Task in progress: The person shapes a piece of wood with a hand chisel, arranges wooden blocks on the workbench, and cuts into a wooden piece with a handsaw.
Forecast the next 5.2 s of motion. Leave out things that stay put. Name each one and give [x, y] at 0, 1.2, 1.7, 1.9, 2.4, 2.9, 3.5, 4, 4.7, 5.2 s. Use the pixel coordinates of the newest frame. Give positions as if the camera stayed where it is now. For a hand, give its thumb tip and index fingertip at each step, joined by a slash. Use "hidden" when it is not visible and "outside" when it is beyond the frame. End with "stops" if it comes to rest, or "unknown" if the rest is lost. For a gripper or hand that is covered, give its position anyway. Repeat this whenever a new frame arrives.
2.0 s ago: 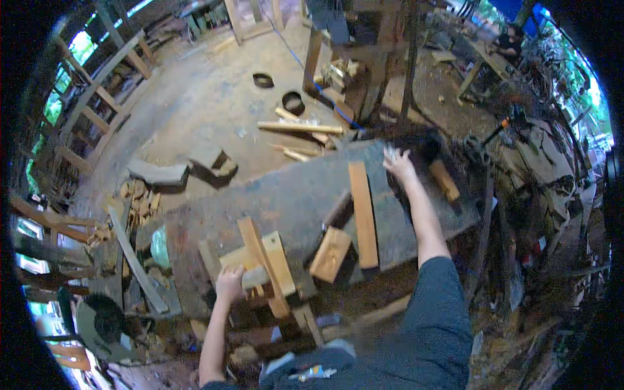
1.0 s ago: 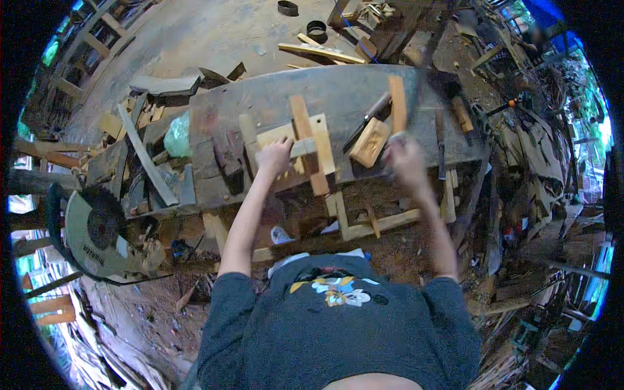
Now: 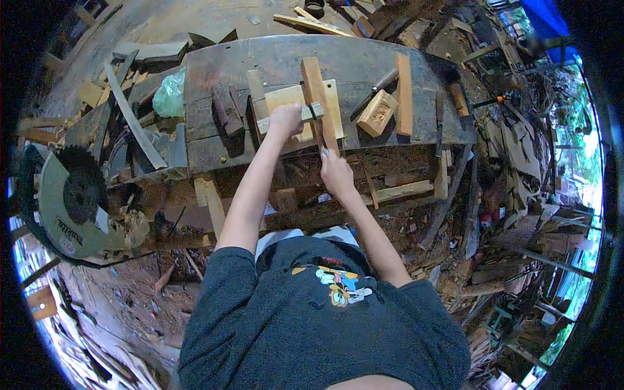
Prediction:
narrow handsaw with wrapped handle: [316, 127] [312, 119] [312, 108] [321, 144] [326, 145] [320, 123] [317, 123] [327, 154] [312, 117] [312, 124]
small pale wooden piece: [291, 118] [290, 110] [294, 105] [289, 113] [288, 121] [291, 120] [294, 125] [294, 132] [292, 127] [289, 123]
right hand: [324, 156]/[329, 158] [320, 149]/[322, 149] [316, 139]/[319, 139] [326, 167]/[329, 165] [332, 172]/[331, 169] [325, 148]/[328, 152] [324, 153]/[327, 156] [330, 177]/[331, 178] [317, 146]/[318, 147] [317, 156]/[319, 155]

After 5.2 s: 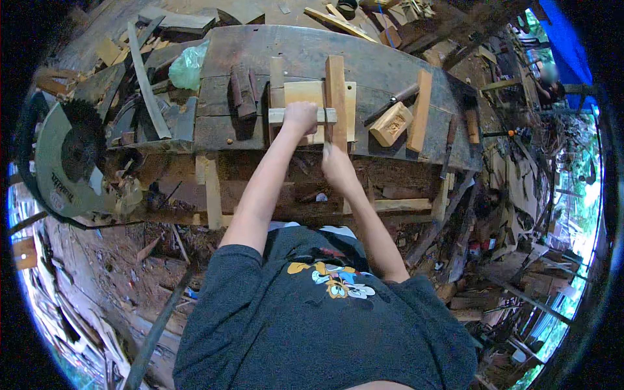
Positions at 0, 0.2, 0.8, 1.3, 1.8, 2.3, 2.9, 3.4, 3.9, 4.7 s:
narrow handsaw with wrapped handle: [326, 122] [330, 150] [334, 147] [327, 114] [338, 141] [339, 148] [341, 151] [329, 121] [333, 134] [337, 133]
left hand: [306, 121]/[307, 115] [307, 124]/[305, 116] [316, 115]/[307, 105] [310, 119]/[304, 111] [317, 118]/[315, 97] [290, 128]/[284, 102] [314, 121]/[313, 107] [317, 121]/[312, 111] [317, 120]/[311, 115] [313, 118]/[307, 108]
right hand: [325, 154]/[327, 154] [331, 175]/[331, 174] [335, 178]/[340, 181] [334, 148]/[340, 149] [343, 173]/[350, 175] [344, 184]/[349, 185] [344, 186]/[349, 187] [335, 156]/[337, 155] [336, 168]/[340, 165] [339, 162]/[342, 160]

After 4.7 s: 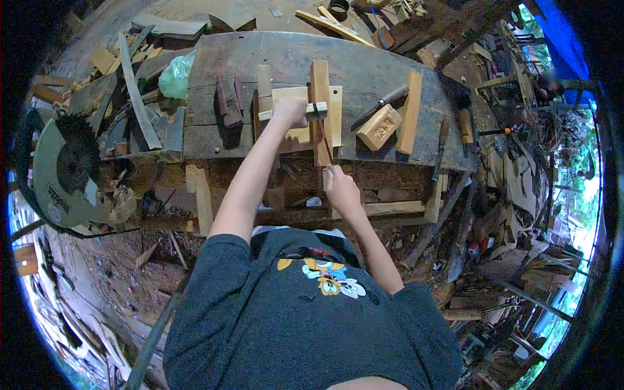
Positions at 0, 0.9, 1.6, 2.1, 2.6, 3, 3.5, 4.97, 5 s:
narrow handsaw with wrapped handle: [324, 138] [325, 153] [318, 120] [324, 151] [322, 146] [319, 133] [329, 165] [319, 127] [321, 141]
right hand: [326, 167]/[329, 165] [325, 180]/[325, 175] [321, 150]/[322, 146] [327, 185]/[331, 184] [326, 174]/[327, 171] [324, 167]/[326, 167] [339, 206]/[343, 204] [323, 166]/[326, 162] [325, 176]/[329, 172]

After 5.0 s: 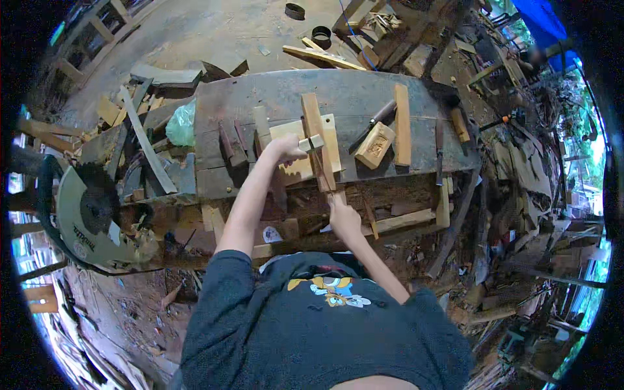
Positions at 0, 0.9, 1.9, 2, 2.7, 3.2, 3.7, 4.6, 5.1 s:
narrow handsaw with wrapped handle: [321, 169] [330, 170] [315, 153] [322, 175] [325, 172] [329, 176] [326, 173] [330, 189] [329, 184]
small pale wooden piece: [295, 148] [297, 152] [295, 157] [294, 158] [294, 159] [296, 159] [296, 163] [297, 163] [296, 155]
right hand: [330, 201]/[333, 197] [342, 201]/[346, 204] [324, 185]/[326, 184] [332, 202]/[333, 201] [335, 196]/[336, 196] [337, 198]/[335, 194] [335, 200]/[337, 200] [339, 216]/[338, 214] [336, 211]/[338, 207]

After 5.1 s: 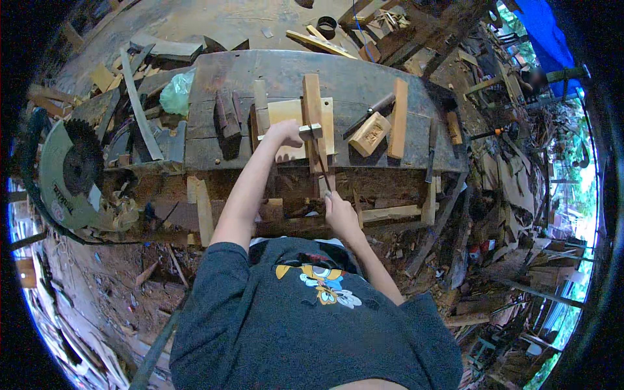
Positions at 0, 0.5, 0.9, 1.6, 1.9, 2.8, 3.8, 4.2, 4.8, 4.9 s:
narrow handsaw with wrapped handle: [322, 166] [316, 170] [319, 170] [306, 143] [312, 155] [320, 166] [359, 132] [315, 132] [294, 131] [291, 129]
small pale wooden piece: [291, 135] [289, 132] [284, 134] [282, 139] [284, 139] [287, 139] [273, 126] [259, 132] stops
left hand: [296, 143]/[291, 137] [295, 140]/[288, 135] [294, 138]/[291, 129] [293, 145]/[291, 139] [294, 144]/[292, 136] [294, 142]/[292, 129] [283, 138]/[278, 138] [272, 144]/[251, 137] stops
right hand: [326, 194]/[328, 190] [320, 200]/[323, 199] [328, 204]/[331, 203] [315, 171]/[316, 171] [319, 183]/[320, 182] [325, 197]/[329, 196] [352, 166]/[351, 165] [328, 156]/[329, 154] [310, 158]/[310, 152] [308, 156]/[308, 150]

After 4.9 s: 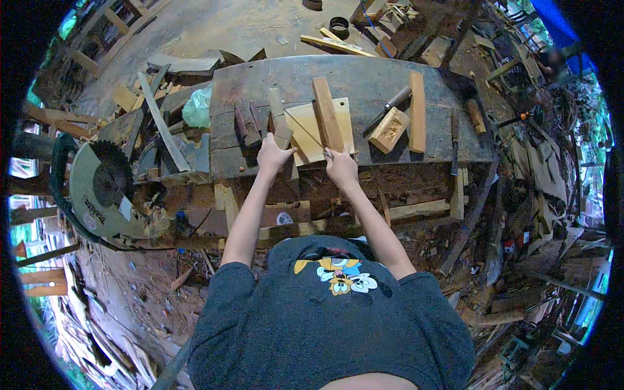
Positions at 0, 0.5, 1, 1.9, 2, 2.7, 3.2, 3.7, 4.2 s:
narrow handsaw with wrapped handle: [309, 134] [366, 134] [334, 159] [325, 135] [330, 148] [329, 149] [335, 161] [336, 167] [335, 170]
small pale wooden piece: [282, 137] [300, 138] [303, 136] [308, 143] [307, 141] stops
left hand: [294, 150]/[273, 141] [313, 143]/[309, 132] [313, 143]/[310, 135] [319, 143]/[315, 134] [318, 144]/[315, 135] [319, 144]/[308, 142] [318, 143]/[310, 136] [314, 144]/[312, 137] [316, 151]/[312, 137]
right hand: [328, 158]/[328, 152] [363, 170]/[362, 167] [342, 194]/[348, 193] [337, 165]/[340, 166] [340, 175]/[343, 174] [337, 175]/[340, 173] [344, 193]/[349, 192] [344, 201]/[349, 199] [341, 199]/[345, 198]

